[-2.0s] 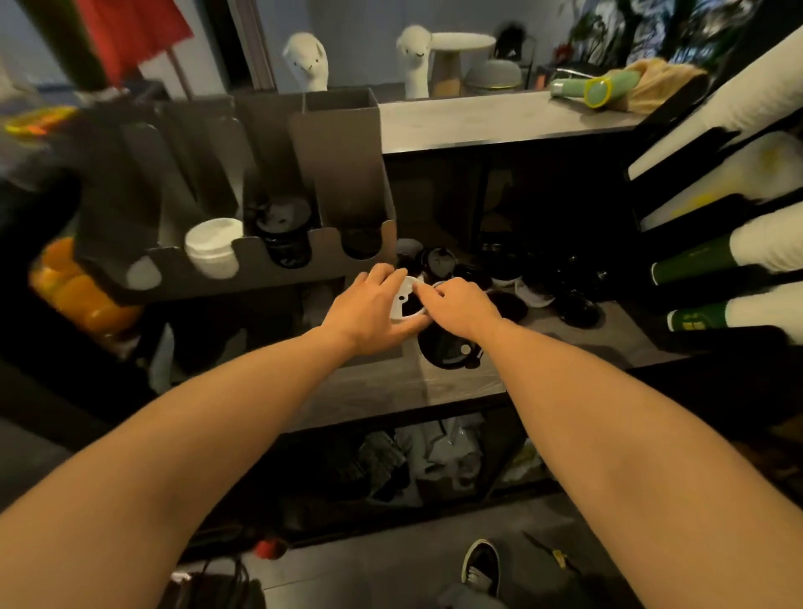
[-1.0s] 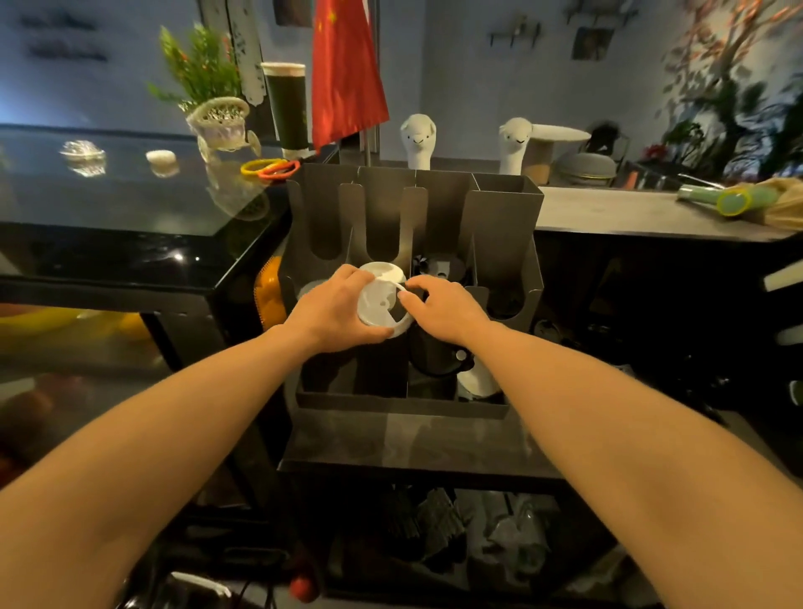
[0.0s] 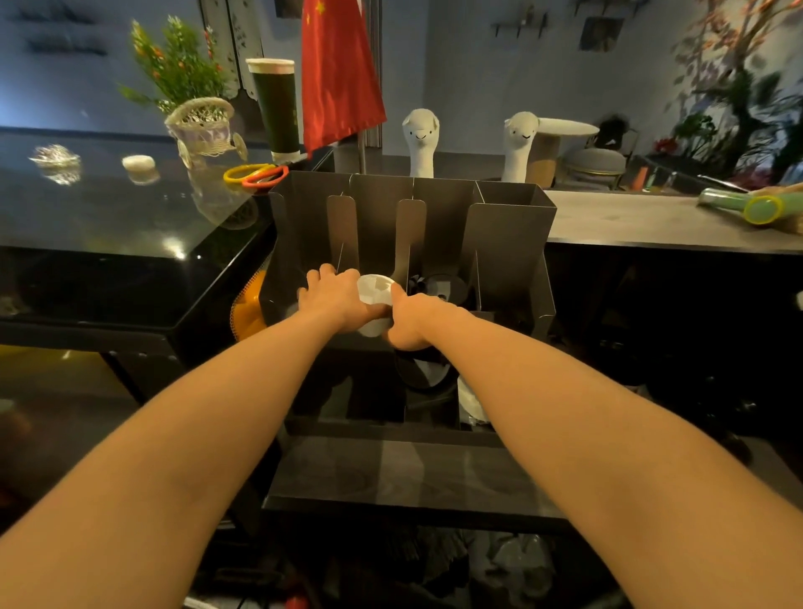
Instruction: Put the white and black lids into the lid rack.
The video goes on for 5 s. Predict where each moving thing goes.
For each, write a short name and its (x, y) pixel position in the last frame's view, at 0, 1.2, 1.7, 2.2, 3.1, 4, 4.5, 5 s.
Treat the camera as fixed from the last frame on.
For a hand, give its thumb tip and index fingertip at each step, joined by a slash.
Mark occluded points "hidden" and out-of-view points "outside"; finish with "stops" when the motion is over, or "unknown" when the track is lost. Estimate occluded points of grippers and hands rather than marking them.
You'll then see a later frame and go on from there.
black cup lid: (424, 364) (412, 366) (430, 310) (438, 284) stops
left hand: (390, 307)/(357, 279) (424, 402)/(399, 327) (452, 336)/(419, 279) (461, 303)/(424, 280) (459, 301)/(418, 263) (532, 425)/(513, 424) (613, 451)/(593, 419) (591, 457)/(575, 417)
right hand: (391, 338)/(391, 288) (432, 302)/(418, 324) (454, 286)/(457, 281) (463, 261)/(463, 264) (463, 266)/(462, 255) (558, 412)/(556, 402) (652, 446)/(650, 436) (632, 451)/(632, 442)

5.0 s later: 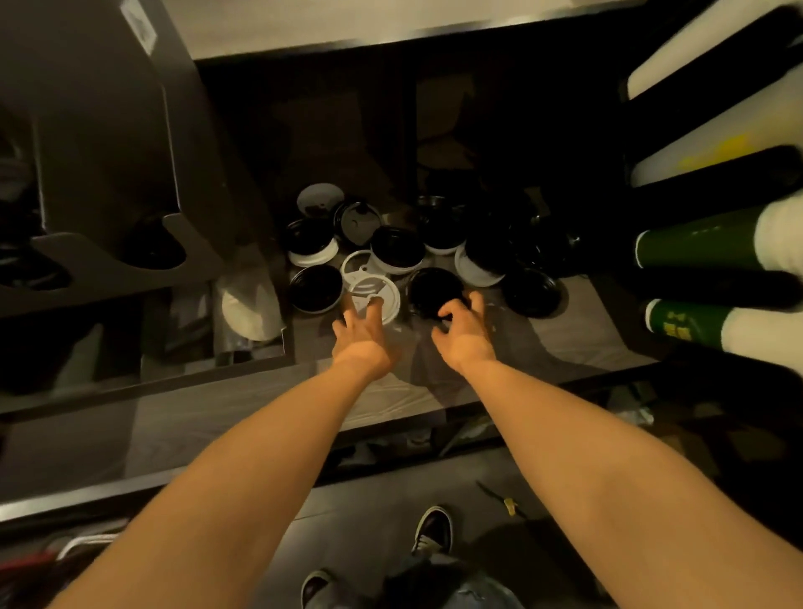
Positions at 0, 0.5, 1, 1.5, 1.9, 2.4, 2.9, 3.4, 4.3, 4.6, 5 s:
white cup lid: (374, 299) (382, 307) (382, 310) (318, 329) (138, 363) outside outside outside outside stops
black cup lid: (434, 291) (435, 308) (433, 292) (363, 343) (225, 375) (26, 392) (26, 331) (58, 323) outside outside outside
left hand: (392, 348)/(379, 304) (404, 333)/(372, 310) (395, 332)/(368, 293) (332, 367)/(301, 299) (156, 408)/(108, 309) outside outside outside outside outside outside
right hand: (438, 328)/(442, 317) (430, 335)/(448, 332) (414, 309)/(431, 314) (341, 333)/(356, 348) (199, 375)/(236, 337) outside outside outside outside outside outside

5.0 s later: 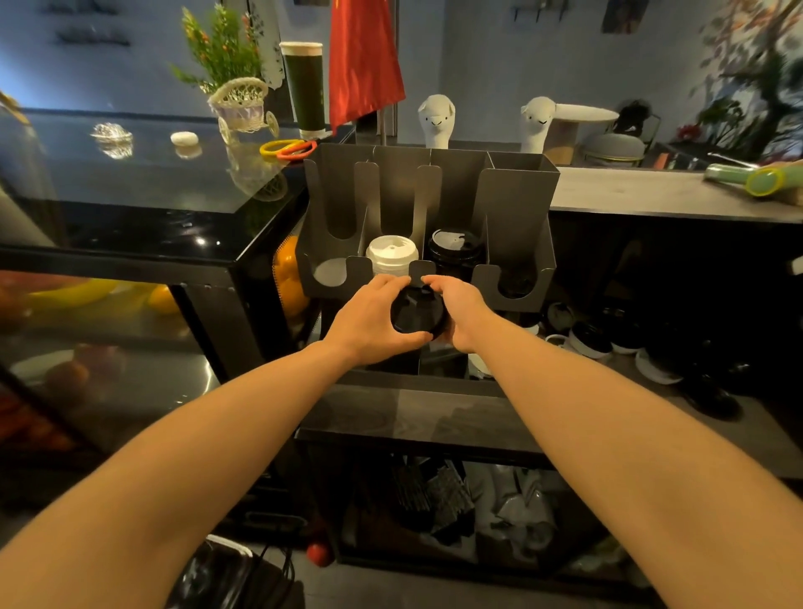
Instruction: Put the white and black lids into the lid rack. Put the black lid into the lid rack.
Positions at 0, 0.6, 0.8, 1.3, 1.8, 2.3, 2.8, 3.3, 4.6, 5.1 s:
black cup lid: (417, 311) (468, 253) (469, 235) (457, 238) stops
black cup lid: (533, 347) (533, 347) (533, 347) (533, 347) (533, 347) (533, 347) (533, 347) (533, 347) (547, 351) (564, 334)
left hand: (431, 333)/(410, 277) (479, 273)/(456, 222) (481, 251)/(455, 213) (475, 250)/(443, 235) (463, 241)/(441, 247) (459, 240)/(449, 238) (521, 342)/(507, 346) (570, 376)/(555, 362) (563, 359)/(543, 356) (573, 339)/(559, 341)
right hand: (432, 285)/(421, 280) (482, 250)/(486, 238) (485, 230)/(491, 221) (476, 232)/(475, 234) (480, 236)/(480, 244) (483, 254)/(484, 238) (536, 352)/(537, 341) (610, 371)/(609, 358) (594, 350)/(598, 353) (590, 339)/(601, 351)

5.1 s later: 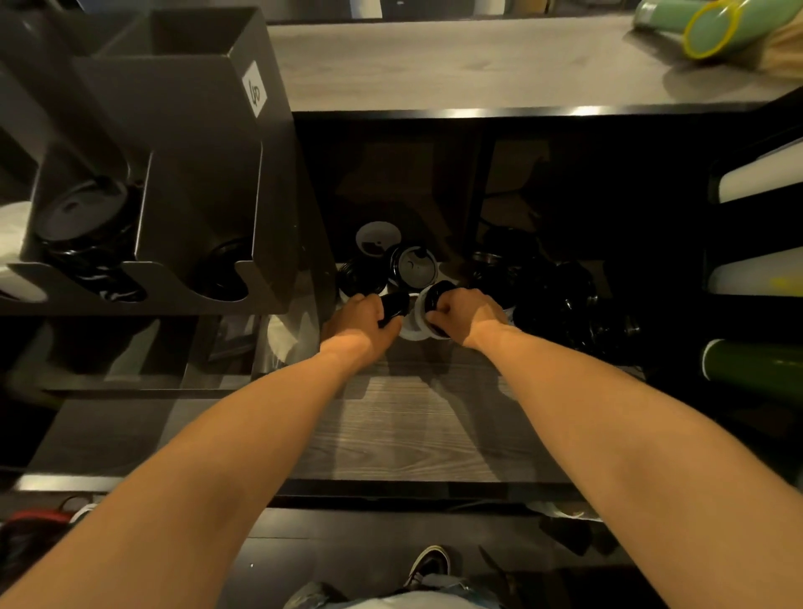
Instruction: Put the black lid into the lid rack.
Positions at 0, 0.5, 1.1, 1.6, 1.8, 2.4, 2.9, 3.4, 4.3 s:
black cup lid: (391, 306) (397, 296) (395, 305) (377, 329) (317, 348) (150, 364) (194, 258) (240, 269) (250, 269)
black cup lid: (440, 300) (449, 291) (455, 287) (418, 386) (359, 432) (212, 452) (269, 383) (306, 341) (352, 298)
left hand: (399, 316)/(379, 320) (405, 305)/(384, 316) (405, 298)/(393, 302) (348, 292)/(354, 327) (312, 349)/(306, 303) (133, 415)/(130, 309) (183, 293)/(165, 243) (222, 270)/(225, 243) (226, 278)/(224, 256)
right hand: (429, 310)/(443, 325) (440, 310)/(446, 312) (454, 305)/(463, 284) (401, 319)/(425, 372) (348, 339)/(363, 404) (151, 337)/(196, 391) (213, 319)/(206, 215) (232, 310)/(244, 267) (274, 304)/(268, 262)

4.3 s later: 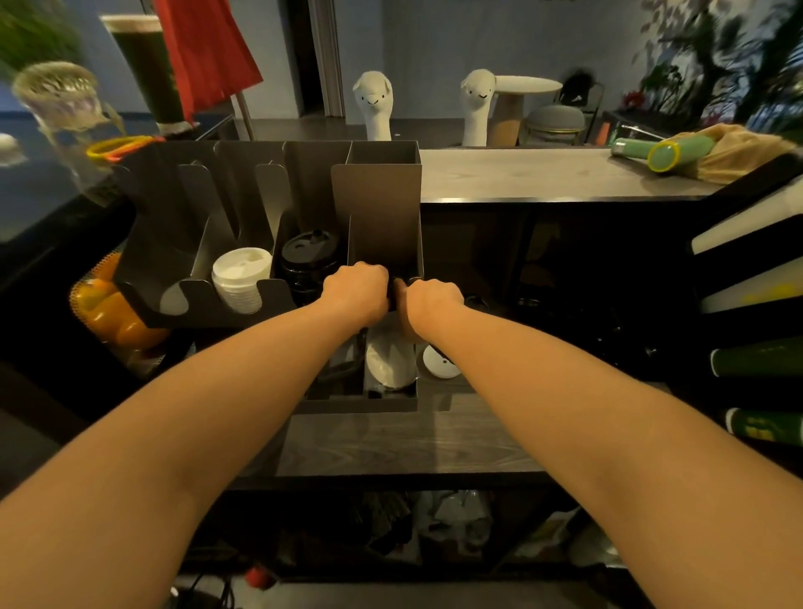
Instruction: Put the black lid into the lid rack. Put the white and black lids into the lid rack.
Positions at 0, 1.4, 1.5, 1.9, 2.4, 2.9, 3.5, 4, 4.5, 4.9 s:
black cup lid: (469, 309) (386, 287) (383, 273) (387, 264) (395, 287) (396, 292) (386, 287) stops
left hand: (385, 295)/(379, 283) (399, 310)/(384, 258) (397, 292)/(381, 246) (401, 270)/(383, 252) (403, 291)/(376, 285) (401, 284)/(379, 283) (397, 324)/(380, 318) (448, 403)/(438, 390) (470, 383)/(459, 361) (462, 384)/(455, 372)
right hand: (416, 313)/(405, 288) (420, 252)/(416, 261) (412, 241)/(415, 243) (401, 242)/(406, 243) (405, 267)/(407, 271) (406, 266)/(407, 264) (414, 284)/(414, 271) (479, 381)/(478, 371) (507, 367)/(512, 355) (508, 378)/(507, 370)

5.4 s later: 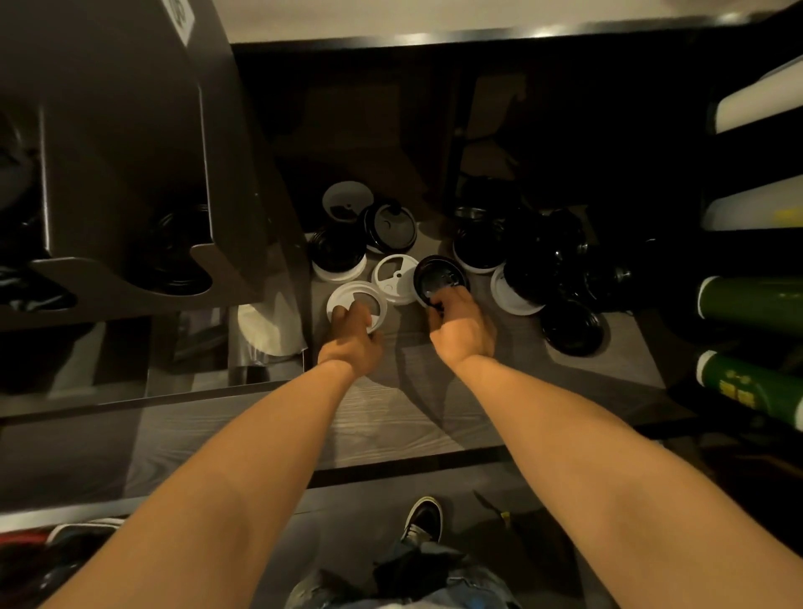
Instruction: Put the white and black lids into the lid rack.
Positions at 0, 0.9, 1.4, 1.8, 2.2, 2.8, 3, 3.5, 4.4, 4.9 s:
white cup lid: (356, 306) (378, 293) (326, 353) (177, 437) outside outside outside outside outside outside
black cup lid: (440, 280) (441, 254) (378, 399) (266, 476) (115, 501) (39, 375) (46, 352) (66, 337) outside outside
left hand: (374, 335)/(366, 324) (377, 298)/(365, 302) (296, 336)/(320, 340) (179, 461)/(151, 364) (3, 510)/outside outside outside outside outside outside
right hand: (434, 309)/(435, 301) (428, 268)/(445, 260) (372, 331)/(376, 385) (223, 390)/(242, 457) outside/(64, 470) outside outside outside outside outside

